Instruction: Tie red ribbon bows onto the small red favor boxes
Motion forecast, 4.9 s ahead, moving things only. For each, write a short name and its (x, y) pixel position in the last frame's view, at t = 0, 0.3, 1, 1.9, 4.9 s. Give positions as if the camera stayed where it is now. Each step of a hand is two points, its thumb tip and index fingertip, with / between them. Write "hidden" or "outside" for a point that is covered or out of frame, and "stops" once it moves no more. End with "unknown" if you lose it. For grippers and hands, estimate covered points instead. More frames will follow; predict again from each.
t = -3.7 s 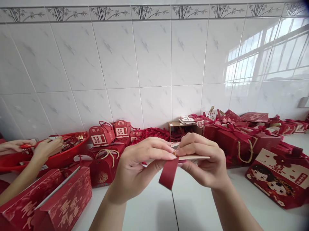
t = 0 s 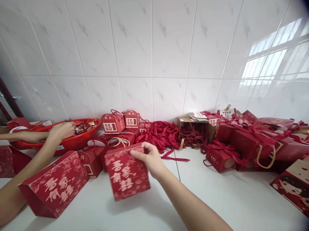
red floral favor box: (127, 173) (160, 153) (181, 150) (181, 153) (190, 173)
right hand: (130, 153)/(137, 153) (166, 131)/(166, 132) (194, 127)/(195, 119) (192, 130)/(197, 121) (225, 138)/(223, 133)

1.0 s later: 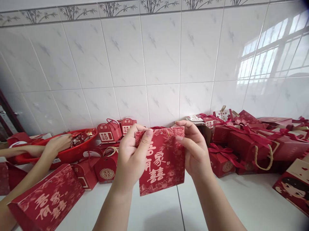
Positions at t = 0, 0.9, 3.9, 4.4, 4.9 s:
red floral favor box: (161, 161) (161, 164) (168, 185) (208, 204) (217, 207)
dark red strap handle: hidden hidden (227, 128) (261, 166) (276, 159)
left hand: (154, 129)/(152, 140) (151, 131)/(150, 142) (165, 156)/(164, 166) (191, 188)/(194, 197) (195, 193)/(197, 196)
right hand: (177, 136)/(179, 127) (173, 139)/(179, 130) (206, 146)/(205, 140) (214, 184)/(215, 170) (231, 177)/(233, 163)

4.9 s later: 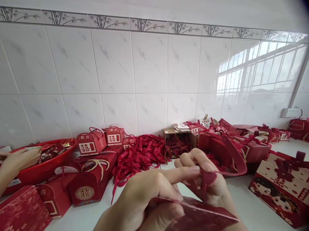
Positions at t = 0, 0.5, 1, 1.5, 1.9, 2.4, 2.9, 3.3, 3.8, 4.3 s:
red floral favor box: (196, 216) (156, 179) (160, 177) (168, 175) (166, 186) (171, 180) (178, 174) (174, 156) (171, 157) (172, 154)
dark red strap handle: (237, 166) (251, 176) (209, 197) (193, 141) (159, 159) (157, 166) (157, 168) (165, 197) (169, 202) (167, 174)
left hand: (176, 204)/(179, 208) (148, 150)/(150, 157) (156, 158)/(161, 159) (158, 161)/(165, 160) (149, 156)/(155, 146) (156, 161)/(159, 158) (159, 166)/(166, 162) (154, 178)/(164, 178) (153, 174)/(141, 182) (155, 170)/(150, 160)
right hand: (206, 184)/(208, 171) (217, 166)/(224, 159) (168, 165)/(169, 164) (169, 159)/(176, 150) (157, 179)/(173, 172) (162, 181)/(172, 179) (165, 174)/(174, 176) (174, 176)/(174, 181) (176, 176)/(166, 168) (174, 167)/(170, 168)

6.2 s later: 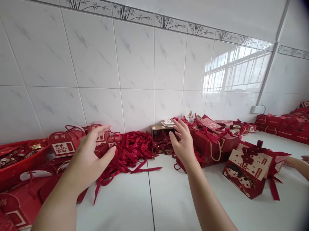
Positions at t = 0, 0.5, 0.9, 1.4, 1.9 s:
red floral favor box: hidden hidden hidden (106, 185) (134, 166)
right hand: (172, 132)/(173, 119) (168, 136)/(168, 127) (167, 138)/(166, 130) (117, 195)/(128, 151) (141, 154)/(146, 142)

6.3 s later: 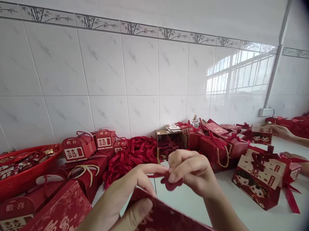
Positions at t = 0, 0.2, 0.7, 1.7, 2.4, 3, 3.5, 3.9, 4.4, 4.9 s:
red floral favor box: (162, 216) (137, 184) (157, 177) (160, 173) (163, 169) (159, 178) (161, 173) (159, 172) (159, 166) (153, 164)
dark red strap handle: (172, 180) (200, 145) (165, 178) (153, 183) (126, 174) (130, 212) (140, 198) (143, 208) (145, 195) (144, 193)
left hand: (145, 191)/(146, 190) (127, 153)/(127, 149) (142, 173)/(148, 167) (172, 184)/(151, 170) (131, 174)/(123, 186) (131, 180)/(140, 178) (150, 185)/(155, 185) (149, 201)/(160, 192) (151, 182)/(161, 184) (149, 180)/(158, 181)
right hand: (176, 175)/(173, 178) (204, 149)/(209, 144) (167, 171)/(165, 175) (166, 175)/(177, 173) (166, 164)/(172, 162) (154, 204)/(162, 199) (158, 197)/(166, 192) (164, 192)/(170, 190) (163, 179)/(157, 168) (163, 176)/(162, 181)

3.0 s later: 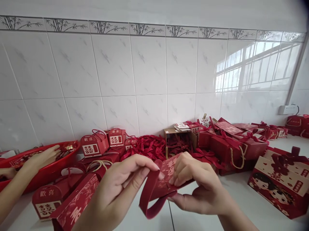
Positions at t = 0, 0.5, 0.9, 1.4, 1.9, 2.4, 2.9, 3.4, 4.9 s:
red floral favor box: (170, 175) (172, 170) (171, 169) (170, 163) (164, 161) (169, 179) (163, 194) (226, 110) (226, 129)
dark red strap handle: (149, 202) (157, 191) (160, 200) (162, 188) (160, 187) (162, 173) (163, 157) hidden hidden
brown strap handle: (167, 152) (167, 152) (167, 152) (167, 152) (167, 152) (167, 152) (167, 152) (167, 152) (175, 161)
left hand: (148, 174)/(156, 171) (165, 179)/(171, 180) (166, 194)/(176, 186) (166, 177)/(177, 179) (164, 175)/(174, 175) (162, 172)/(163, 160) (162, 166)/(154, 141) (152, 150)/(138, 128) unknown
right hand: (170, 197)/(179, 193) (174, 192)/(182, 187) (179, 187)/(186, 185) (178, 175)/(173, 163) (177, 172)/(177, 176) (177, 172)/(178, 174) (179, 172)/(190, 182) (197, 132)/(213, 122) (175, 167)/(177, 166)

